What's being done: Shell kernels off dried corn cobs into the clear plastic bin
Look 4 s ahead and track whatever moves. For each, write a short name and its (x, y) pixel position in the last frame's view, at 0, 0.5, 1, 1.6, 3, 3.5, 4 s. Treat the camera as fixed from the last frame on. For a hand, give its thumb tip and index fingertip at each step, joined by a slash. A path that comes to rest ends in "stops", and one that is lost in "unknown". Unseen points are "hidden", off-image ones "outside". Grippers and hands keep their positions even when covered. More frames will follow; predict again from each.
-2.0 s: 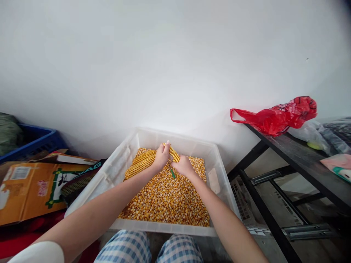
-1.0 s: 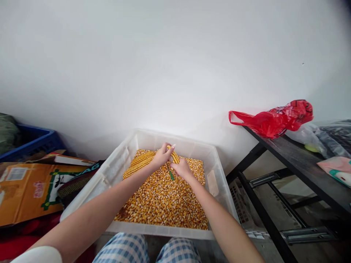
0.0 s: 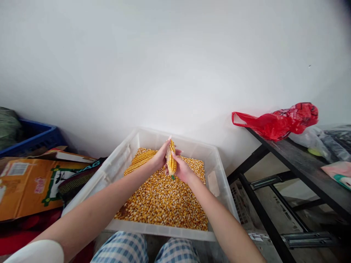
partly shelled corn cob: (172, 158) (169, 161) (170, 160) (169, 159) (166, 156) (166, 157) (163, 156)
left hand: (169, 139)/(176, 148) (169, 137)/(174, 148) (171, 138)/(175, 153) (170, 137)/(174, 151) (164, 136)/(169, 143) (163, 137)/(169, 145) (161, 138)/(162, 144)
right hand: (172, 153)/(165, 159) (170, 157)/(163, 164) (167, 160)/(163, 160) (166, 161)/(164, 159) (167, 156)/(163, 153) (171, 154)/(164, 154) (163, 165)/(160, 163)

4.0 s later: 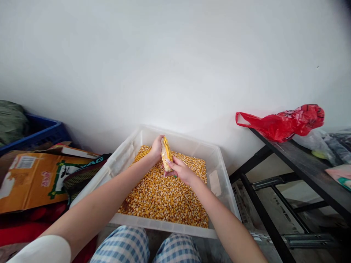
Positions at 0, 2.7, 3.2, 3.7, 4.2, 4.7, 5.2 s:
partly shelled corn cob: (166, 154) (170, 162) (172, 162) (176, 154) (183, 152) (183, 157) (182, 156)
right hand: (167, 162)/(163, 161) (168, 159)/(164, 160) (173, 154)/(166, 161) (175, 155)/(170, 153) (190, 145)/(187, 150) (190, 148)/(192, 156) unknown

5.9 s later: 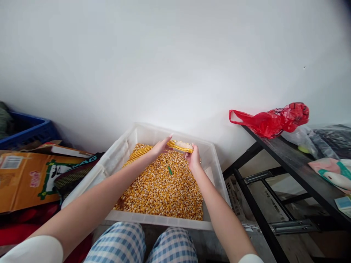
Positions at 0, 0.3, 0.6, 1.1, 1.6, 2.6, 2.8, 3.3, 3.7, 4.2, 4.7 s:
partly shelled corn cob: (180, 146) (164, 146) (169, 148) (172, 155) (172, 156) (172, 157) (176, 156) stops
left hand: (171, 136)/(173, 141) (160, 128)/(166, 133) (169, 133)/(175, 142) (175, 140)/(181, 154) (174, 140)/(179, 155) (178, 143)/(182, 153) (181, 146)/(186, 153) (182, 159)/(181, 157) stops
right hand: (193, 144)/(188, 148) (171, 151)/(169, 152) (183, 144)/(177, 150) (175, 147)/(173, 146) (175, 148)/(174, 146) (181, 143)/(175, 146) (187, 141)/(180, 146) (186, 142)/(183, 140) (184, 142)/(183, 141) (181, 145)/(183, 141) (179, 147)/(184, 141)

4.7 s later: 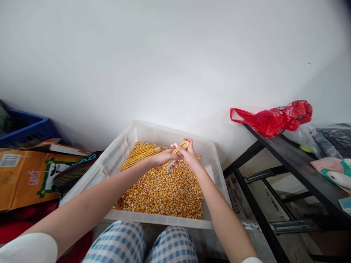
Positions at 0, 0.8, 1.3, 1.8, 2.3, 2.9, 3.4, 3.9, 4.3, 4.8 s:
partly shelled corn cob: (176, 153) (178, 151) (179, 151) (177, 151) (177, 150) (176, 153) (171, 145) (167, 145) (165, 152) (167, 157)
left hand: (182, 158)/(181, 158) (182, 158)/(182, 156) (185, 159)/(183, 157) (183, 158)/(183, 156) (183, 158)/(181, 157) (180, 146)/(182, 155) (170, 133)/(173, 137) (164, 129)/(167, 137) (164, 136)/(161, 141) (167, 137)/(166, 142)
right hand: (178, 145)/(184, 139) (179, 144)/(184, 140) (182, 141)/(185, 142) (184, 141)/(184, 141) (185, 141)/(183, 140) (185, 140)/(184, 138) (176, 144)/(168, 150) (168, 151)/(169, 154) (165, 152)/(164, 163) (168, 150)/(163, 156)

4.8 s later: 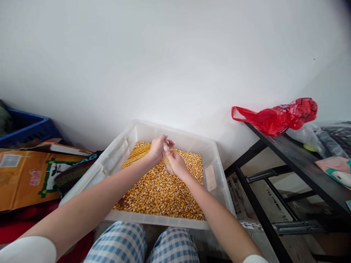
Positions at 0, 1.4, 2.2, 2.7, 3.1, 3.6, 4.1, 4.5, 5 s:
partly shelled corn cob: (167, 156) (163, 152) (161, 148) (161, 151) (162, 150) (163, 158) (167, 159) (162, 166) (168, 162)
left hand: (168, 137)/(166, 141) (160, 131)/(156, 135) (154, 129)/(151, 134) (159, 129)/(155, 135) (163, 131)/(158, 137) (172, 138)/(165, 145) (177, 137)/(170, 147) (180, 144)/(171, 151) (181, 146)/(177, 154)
right hand: (168, 150)/(163, 156) (166, 151)/(163, 153) (169, 148)/(163, 152) (165, 156)/(162, 159) (157, 166)/(162, 158) (158, 167)/(161, 164) (158, 162)/(161, 162) (158, 164)/(158, 164) (159, 159)/(161, 155)

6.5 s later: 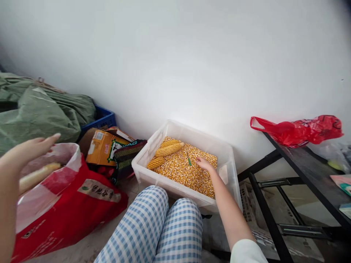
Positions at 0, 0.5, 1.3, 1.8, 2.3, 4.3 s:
partly shelled corn cob: (112, 156) (57, 169) hidden hidden hidden hidden
full yellow corn cob: (169, 149) (173, 147) (191, 141) (192, 139) (193, 141) (193, 144)
green-handled screwdriver: (189, 160) (188, 159) (212, 139) (206, 142) (206, 142) (210, 145)
right hand: (196, 161)/(196, 160) (187, 164)/(189, 165) (221, 134)/(216, 138) (205, 140)/(204, 140) (206, 140)/(205, 141) (214, 139)/(211, 147)

